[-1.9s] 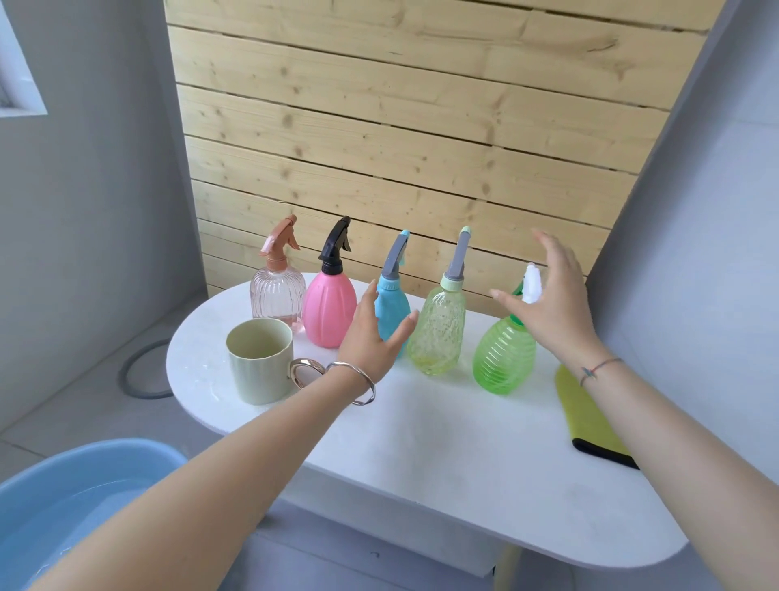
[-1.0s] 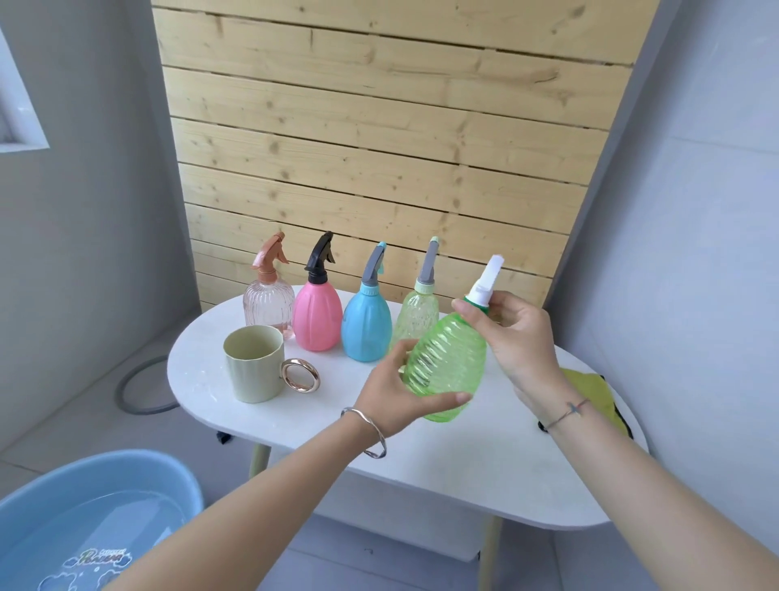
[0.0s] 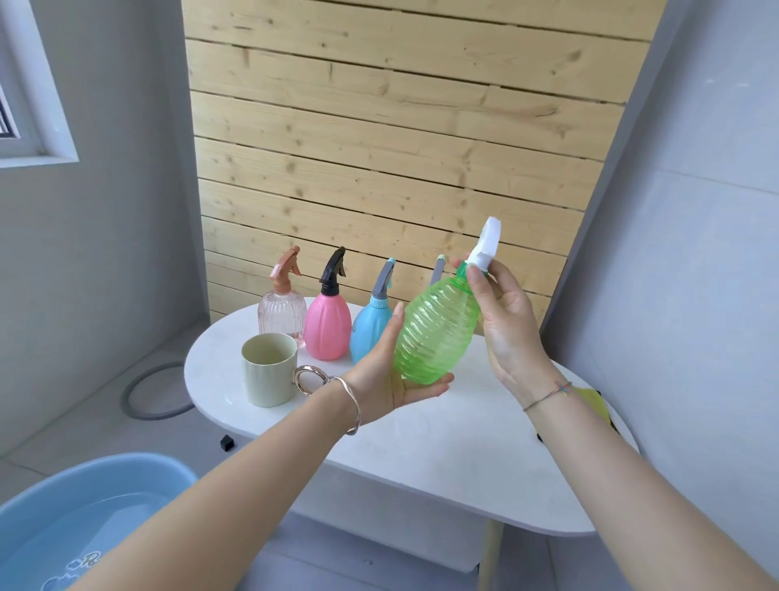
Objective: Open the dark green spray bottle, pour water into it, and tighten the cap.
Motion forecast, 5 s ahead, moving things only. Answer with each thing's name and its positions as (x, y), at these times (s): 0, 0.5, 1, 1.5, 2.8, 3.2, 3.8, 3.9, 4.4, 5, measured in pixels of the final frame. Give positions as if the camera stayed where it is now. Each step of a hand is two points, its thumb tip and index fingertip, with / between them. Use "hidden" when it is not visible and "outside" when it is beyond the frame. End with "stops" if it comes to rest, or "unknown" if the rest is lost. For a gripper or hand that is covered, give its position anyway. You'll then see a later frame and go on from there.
green ribbed bottle: (436, 330) (433, 321) (416, 353) (369, 374) (258, 375) (110, 416) outside outside outside outside
white and green spray head: (483, 247) (482, 242) (546, 209) (426, 358) (418, 409) (418, 409) hidden hidden hidden hidden
cream mug with metallic ring handle: (270, 369) (270, 369) (270, 369) (270, 369) (270, 369) (217, 380) outside outside (30, 544) (15, 554)
left hand: (410, 302)/(441, 329) (439, 328)/(426, 321) (396, 327)/(417, 350) (346, 345)/(374, 366) (240, 368)/(270, 375) (128, 419)/(150, 396) outside outside (5, 576)/outside (16, 585)/outside
right hand: (468, 266)/(462, 259) (463, 257)/(458, 254) (535, 215)/(526, 216) (424, 376)/(429, 367) (325, 365)/(320, 372) (306, 369)/(298, 383) (92, 419)/(106, 435) (73, 448)/(100, 458) (106, 522)/(131, 520) (107, 526)/(129, 522)

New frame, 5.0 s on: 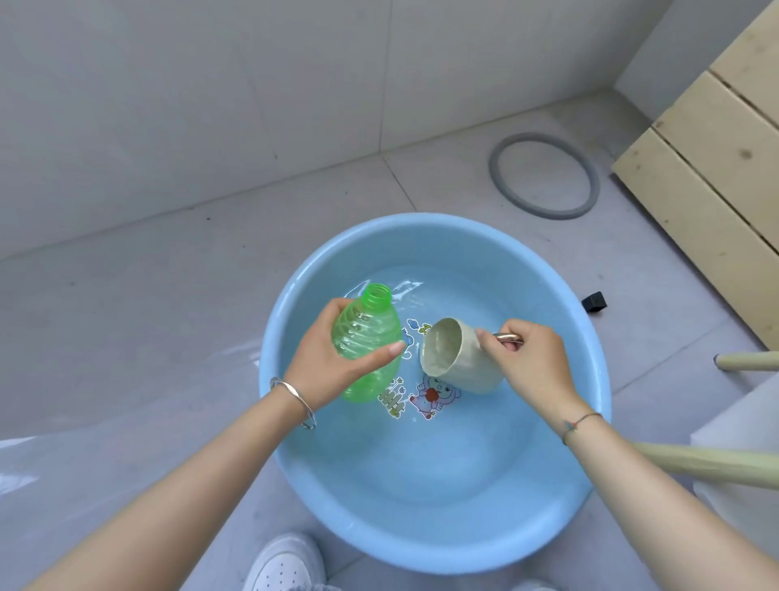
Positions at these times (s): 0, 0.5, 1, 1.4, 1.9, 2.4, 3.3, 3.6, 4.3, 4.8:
green ribbed bottle: (368, 342) (393, 358) (410, 363) (411, 366) (409, 366) (408, 366) (395, 364) (394, 365) (391, 364) (398, 367)
cream mug with metallic ring handle: (460, 355) (496, 323) (515, 341) (501, 332) (480, 320) (476, 307) (479, 352) (482, 366) (462, 351) (446, 342)
left hand: (405, 350)/(373, 314) (430, 387)/(406, 327) (446, 399)/(422, 334) (446, 398)/(422, 336) (442, 397)/(419, 336) (445, 397)/(419, 338) (431, 385)/(404, 335) (432, 388)/(403, 335) (428, 385)/(401, 334) (434, 394)/(410, 335)
right hand: (478, 329)/(510, 353) (553, 298)/(596, 338) (544, 310)/(609, 344) (539, 301)/(598, 336) (527, 295)/(582, 331) (508, 296)/(552, 330) (495, 337)/(527, 350) (484, 362)/(505, 367) (518, 322)/(559, 352) (536, 298)/(584, 342)

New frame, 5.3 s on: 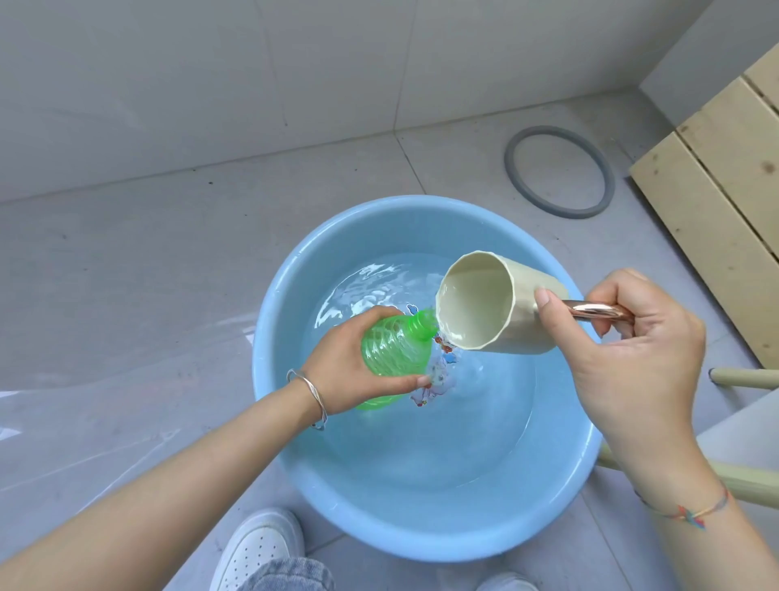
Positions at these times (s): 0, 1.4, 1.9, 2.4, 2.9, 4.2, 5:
green ribbed bottle: (397, 351) (396, 353) (396, 356) (396, 335) (437, 323) (374, 328) (391, 345)
cream mug with metallic ring handle: (498, 303) (505, 284) (481, 283) (490, 290) (483, 279) (488, 356) (491, 317)
left hand: (432, 385)/(410, 320) (432, 383)/(411, 320) (429, 382)/(410, 323) (434, 348)/(408, 298) (490, 357)/(441, 284) (407, 367)/(376, 302) (413, 387)/(395, 316)
right hand: (542, 294)/(595, 336) (520, 284)/(563, 328) (490, 297)/(521, 340) (548, 316)/(541, 355) (508, 314)/(503, 349) (474, 364)/(503, 384) (549, 309)/(604, 358)

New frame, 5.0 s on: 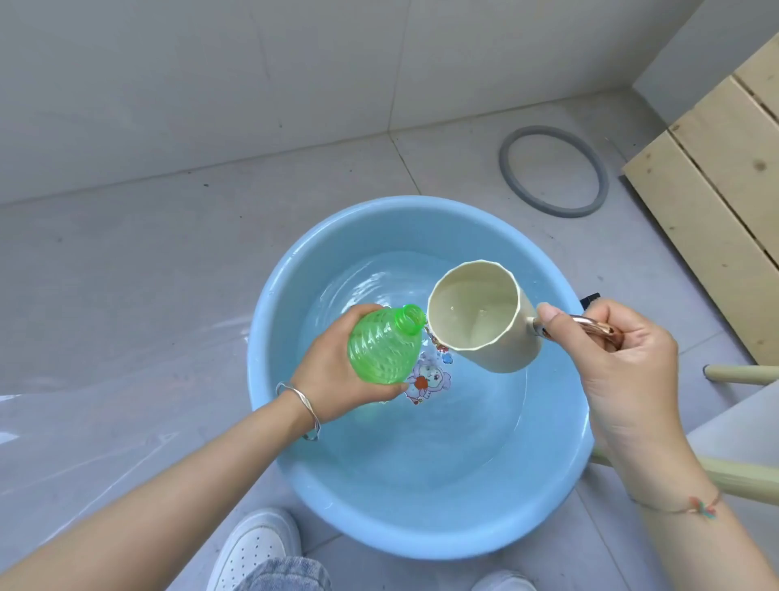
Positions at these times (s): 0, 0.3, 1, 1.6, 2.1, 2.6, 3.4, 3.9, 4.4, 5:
cream mug with metallic ring handle: (483, 316) (484, 321) (498, 309) (501, 299) (483, 292) (474, 294) (481, 363) (481, 331) (476, 313) (471, 311)
left hand: (407, 387)/(389, 316) (410, 394)/(396, 320) (411, 397)/(398, 325) (420, 402)/(394, 326) (420, 400)/(397, 326) (419, 402)/(394, 326) (412, 396)/(389, 324) stops
right hand: (539, 307)/(594, 355) (530, 310)/(592, 354) (534, 303)/(595, 344) (521, 300)/(575, 341) (492, 300)/(540, 339) (484, 306)/(521, 350) (478, 368)/(504, 373) (530, 323)/(567, 361) (528, 313)/(583, 353) (513, 309)/(563, 347)

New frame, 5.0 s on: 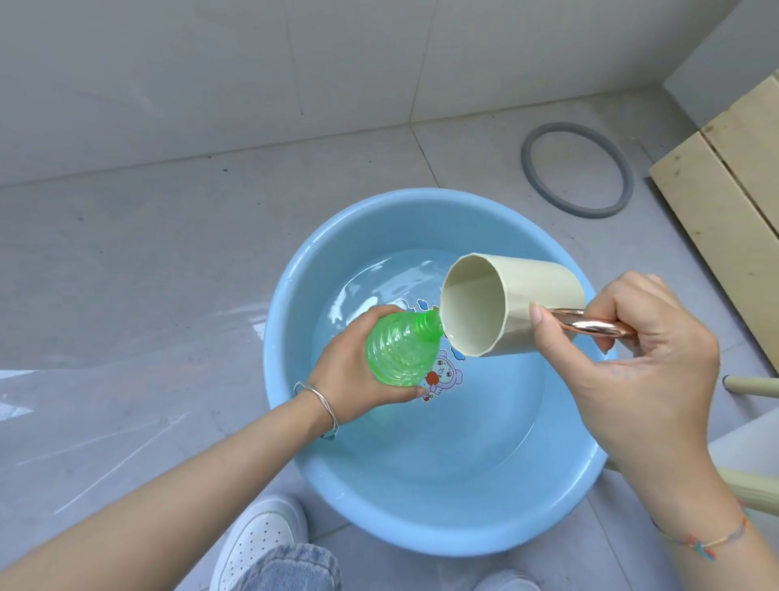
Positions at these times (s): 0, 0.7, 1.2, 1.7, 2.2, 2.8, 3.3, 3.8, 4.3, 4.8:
green ribbed bottle: (403, 347) (403, 348) (403, 347) (396, 336) (470, 300) hidden hidden hidden hidden hidden
cream mug with metallic ring handle: (508, 306) (505, 302) (506, 299) (531, 301) (709, 333) hidden hidden hidden hidden hidden
left hand: (430, 391)/(407, 316) (428, 390)/(406, 315) (430, 390)/(406, 314) (427, 382)/(402, 306) (536, 392)/(486, 257) unknown
right hand: (542, 307)/(593, 349) (528, 305)/(576, 344) (528, 304)/(579, 345) (528, 325)/(543, 363) outside unknown

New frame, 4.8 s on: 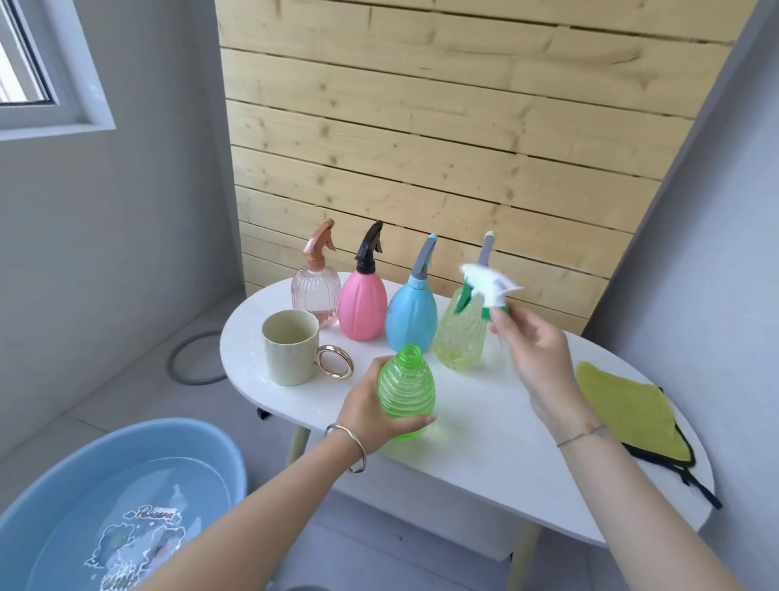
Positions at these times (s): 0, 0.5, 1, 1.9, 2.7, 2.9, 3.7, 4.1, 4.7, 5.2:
green ribbed bottle: (407, 390) (406, 391) (406, 390) (406, 391) (407, 391) (407, 392) (407, 394) (411, 392) (414, 392) (526, 332)
white and green spray head: (487, 288) (479, 215) (424, 309) (420, 330) (418, 328) (419, 329) (416, 330) (429, 325) (431, 325) (559, 264)
left hand: (435, 418)/(404, 365) (433, 422)/(404, 365) (434, 422)/(405, 365) (435, 420)/(402, 364) (433, 423)/(403, 366) (434, 422)/(402, 367) (424, 426)/(398, 365) (430, 433)/(401, 355) (427, 426)/(411, 363) (469, 375)/(446, 305)
right hand: (494, 311)/(490, 304) (467, 247)/(469, 235) (411, 343)/(406, 321) (387, 349)/(409, 341) (397, 365)/(397, 341) (383, 358)/(415, 346) (401, 363)/(398, 341) (414, 361)/(410, 340) (413, 363)/(416, 338) (536, 300)/(538, 278)

